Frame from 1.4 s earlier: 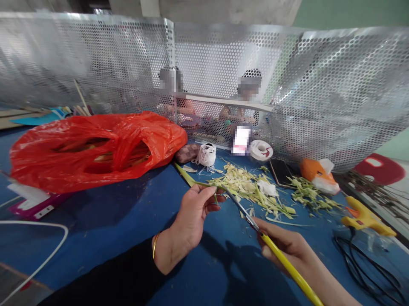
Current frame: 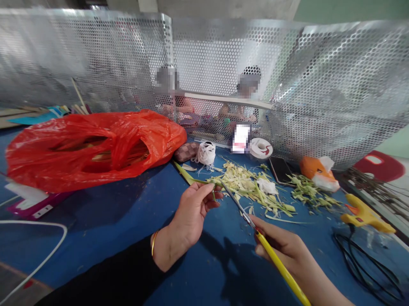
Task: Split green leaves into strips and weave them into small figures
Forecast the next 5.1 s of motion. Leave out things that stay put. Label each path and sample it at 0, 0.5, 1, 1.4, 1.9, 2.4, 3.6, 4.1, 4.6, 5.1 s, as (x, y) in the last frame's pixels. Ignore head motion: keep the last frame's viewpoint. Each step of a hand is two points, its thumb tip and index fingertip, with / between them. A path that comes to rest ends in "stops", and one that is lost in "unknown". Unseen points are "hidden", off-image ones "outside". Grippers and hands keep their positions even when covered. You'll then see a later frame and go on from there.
scissors with red and yellow handles: (258, 234) (266, 225) (267, 229) (267, 232) (264, 233) (262, 233) (270, 223) (263, 213) (274, 211) (274, 211)
small woven leaf figure: (213, 188) (216, 189) (223, 190) (222, 190) (222, 191) (222, 197) (225, 198) (228, 205) (263, 221) (263, 222)
left hand: (215, 184)/(211, 186) (219, 188)/(213, 186) (226, 195)/(218, 192) (225, 196)/(223, 188) (226, 195)/(225, 192) (223, 197)/(224, 195) (224, 195)/(225, 193) (228, 199)/(227, 200) (260, 217)/(255, 215) (259, 219)/(257, 222)
right hand: (249, 246)/(241, 219) (258, 233)/(251, 209) (256, 240)/(252, 211) (257, 240)/(252, 209) (255, 240)/(250, 209) (253, 243)/(247, 215) (260, 228)/(258, 206) (270, 218)/(266, 209) (267, 225)/(263, 217) (268, 224)/(264, 222)

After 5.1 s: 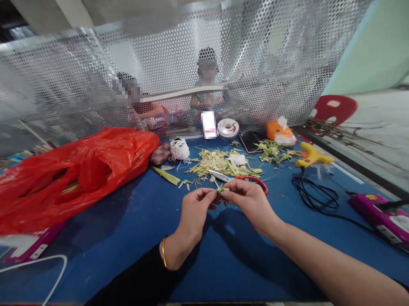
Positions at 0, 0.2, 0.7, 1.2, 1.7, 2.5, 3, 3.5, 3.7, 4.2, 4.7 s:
small woven leaf figure: (221, 193) (219, 195) (221, 195) (217, 195) (219, 196) (217, 198) (217, 209) (217, 210) (216, 210) (216, 209) (218, 206)
left hand: (219, 192)/(219, 195) (219, 194)/(219, 198) (221, 193)/(220, 194) (217, 190)/(214, 196) (219, 193)/(218, 196) (217, 193)/(216, 197) (220, 202)/(220, 204) (220, 201)/(220, 204) (221, 202)/(221, 205) (219, 202)/(219, 205) (220, 197)/(221, 200)
right hand: (220, 193)/(223, 192) (218, 195)/(221, 195) (219, 193)/(223, 195) (218, 198)/(223, 192) (222, 194)/(223, 199) (220, 195)/(223, 197) (216, 199)/(223, 203) (219, 194)/(224, 201) (217, 200)/(223, 203) (219, 200)/(223, 204) (219, 196)/(224, 200)

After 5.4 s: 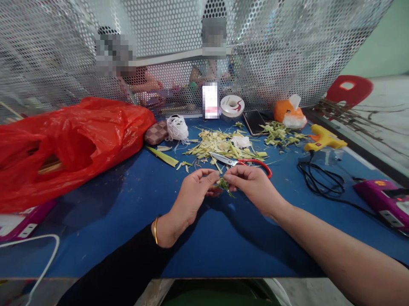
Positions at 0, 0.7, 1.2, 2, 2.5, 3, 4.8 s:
small woven leaf figure: (222, 184) (222, 184) (225, 182) (218, 183) (218, 193) hidden hidden
left hand: (221, 172)/(217, 175) (230, 190)/(227, 189) (233, 191)/(229, 193) (223, 174)/(220, 181) (214, 168)/(213, 174) (221, 178)/(219, 181) (161, 160)/(167, 161)
right hand: (222, 177)/(225, 181) (221, 181)/(223, 184) (224, 175)/(228, 179) (215, 181)/(222, 182) (217, 192)/(223, 192) unknown

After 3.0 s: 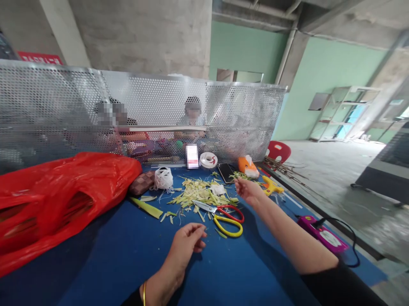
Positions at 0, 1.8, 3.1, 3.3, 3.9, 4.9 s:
long green leaf: (148, 208) (153, 215) (199, 203) (197, 212) (201, 215) (202, 219)
left hand: (208, 226)/(206, 230) (150, 213)/(156, 213) (187, 202)/(184, 209) (202, 214)/(198, 218) (206, 220)/(200, 227) (209, 224)/(204, 223)

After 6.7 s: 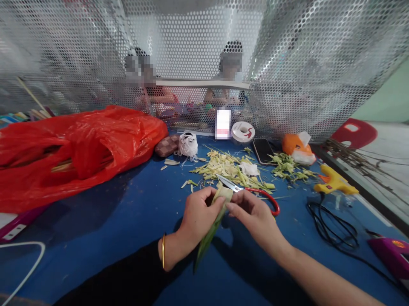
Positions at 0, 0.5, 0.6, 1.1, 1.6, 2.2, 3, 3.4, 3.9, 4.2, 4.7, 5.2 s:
long green leaf: (213, 223) (216, 232) (218, 236) (222, 239) (223, 238) (220, 237) (217, 233) (217, 236) (219, 231) (217, 229) (219, 224) (218, 224)

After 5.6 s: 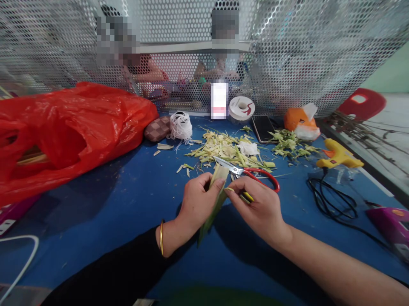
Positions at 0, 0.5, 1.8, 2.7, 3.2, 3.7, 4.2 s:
long green leaf: (215, 205) (216, 200) (214, 201) (223, 178) stops
right hand: (231, 189)/(230, 194) (227, 190)/(229, 198) (225, 199)/(228, 208) (228, 188)/(231, 197) (230, 191)/(234, 203) (224, 194)/(227, 203) (230, 195)/(228, 199)

